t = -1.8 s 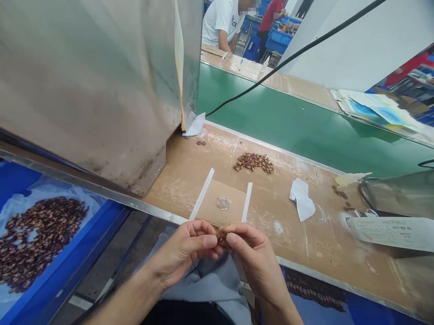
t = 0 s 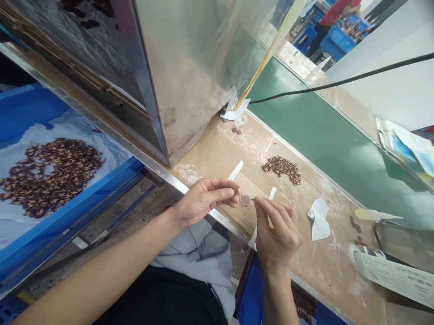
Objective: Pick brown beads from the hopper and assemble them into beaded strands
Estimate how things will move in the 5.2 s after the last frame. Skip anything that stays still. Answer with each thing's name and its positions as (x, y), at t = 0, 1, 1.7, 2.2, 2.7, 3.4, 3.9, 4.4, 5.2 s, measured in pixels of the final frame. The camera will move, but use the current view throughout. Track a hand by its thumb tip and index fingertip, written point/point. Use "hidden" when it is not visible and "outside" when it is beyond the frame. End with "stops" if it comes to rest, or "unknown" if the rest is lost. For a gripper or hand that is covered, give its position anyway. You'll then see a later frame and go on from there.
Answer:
small brown bead piece: (237, 192) (236, 193) (238, 197) (252, 217) (261, 223) (263, 225) (266, 226) (265, 225) (265, 231)
small brown and gold bead: (253, 200) (254, 203) (253, 203) (271, 224) (270, 224) (270, 226) (269, 227) (270, 228) (271, 232)
left hand: (237, 192)/(238, 188) (237, 192)/(238, 188) (239, 196)/(239, 192) (254, 213)/(251, 211) (264, 219)/(259, 220) (267, 221)/(258, 219) (275, 221)/(262, 220) (277, 223)/(262, 222) (265, 227)/(250, 250)
right hand: (260, 202)/(255, 200) (259, 207)/(254, 205) (261, 207)/(254, 205) (280, 227)/(279, 226) (275, 227)/(278, 224) (274, 230)/(276, 228) (270, 232)/(276, 232) (266, 233)/(277, 234) (274, 235)/(278, 235)

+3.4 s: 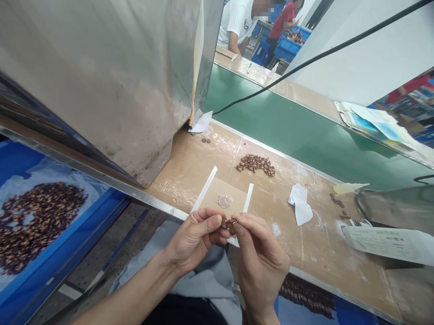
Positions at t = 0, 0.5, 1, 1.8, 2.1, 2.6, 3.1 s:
small brown bead piece: (224, 222) (225, 222) (224, 222) (225, 227) (225, 226) (229, 224) (236, 234)
small brown and gold bead: (231, 222) (231, 223) (228, 224) (230, 227) (230, 225) (236, 222) (240, 236)
left hand: (224, 218)/(223, 218) (227, 215)/(226, 218) (227, 217)/(224, 220) (222, 223)/(216, 249) (222, 222)/(215, 249) (226, 222)/(220, 244) (233, 237)/(232, 243)
right hand: (236, 224)/(235, 222) (235, 227)/(234, 226) (232, 229)/(231, 227) (235, 229)/(235, 228) (233, 227)/(234, 225) (240, 225)/(239, 224) (245, 242)/(247, 245)

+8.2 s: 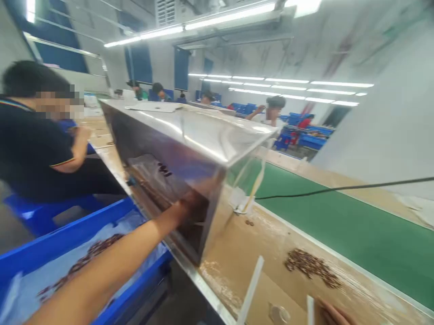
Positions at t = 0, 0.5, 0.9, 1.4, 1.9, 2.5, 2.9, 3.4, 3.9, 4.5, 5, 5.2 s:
small brown bead piece: hidden hidden hidden (271, 324) outside outside outside (271, 303) (262, 295) stops
small brown and gold bead: hidden hidden hidden hidden outside outside outside outside (292, 313) (290, 313) (292, 317) (290, 317)

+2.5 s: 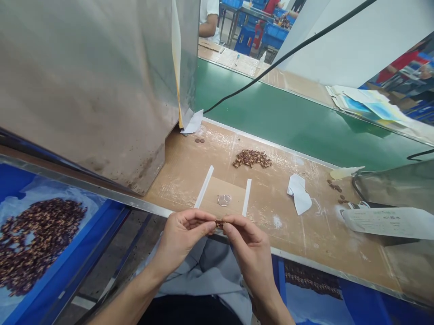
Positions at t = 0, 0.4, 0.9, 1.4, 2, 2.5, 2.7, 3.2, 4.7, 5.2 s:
small brown bead piece: (217, 224) (221, 228) (201, 205) (195, 201) (195, 202) (194, 202) (194, 201) (200, 205) (220, 223) (219, 223)
small brown and gold bead: (221, 224) (225, 228) (232, 211) (225, 200) (224, 201) (224, 203) (223, 203) (224, 204) (228, 222) (225, 222)
left hand: (219, 223)/(215, 221) (223, 231)/(226, 223) (200, 205)/(201, 200) (192, 201)/(195, 197) (191, 201)/(196, 197) (192, 201)/(196, 197) (192, 201)/(196, 197) (200, 205)/(202, 199) (218, 222)/(217, 220) (218, 222)/(217, 221)
right hand: (224, 225)/(222, 223) (228, 224)/(222, 222) (235, 211)/(235, 207) (232, 202)/(227, 200) (231, 203)/(226, 201) (231, 205)/(225, 205) (230, 206)/(224, 205) (231, 206)/(224, 205) (233, 222)/(232, 220) (231, 224)/(230, 222)

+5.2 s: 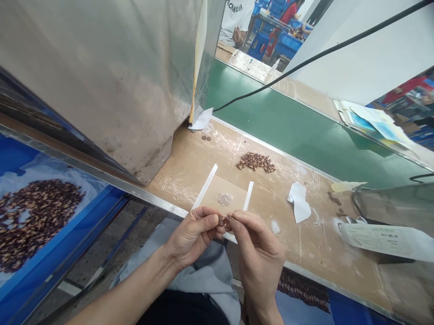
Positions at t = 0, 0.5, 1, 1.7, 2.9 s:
small brown bead piece: (221, 219) (223, 221) (224, 221) (223, 226) (236, 247)
small brown and gold bead: (228, 219) (229, 221) (228, 222) (229, 226) (241, 249)
left hand: (220, 218)/(218, 218) (223, 218)/(221, 220) (225, 218)/(220, 217) (220, 223)/(216, 249) (225, 244)/(230, 258)
right hand: (234, 221)/(233, 219) (234, 224)/(232, 222) (232, 226)/(231, 225) (234, 226)/(233, 226) (243, 257)/(251, 256)

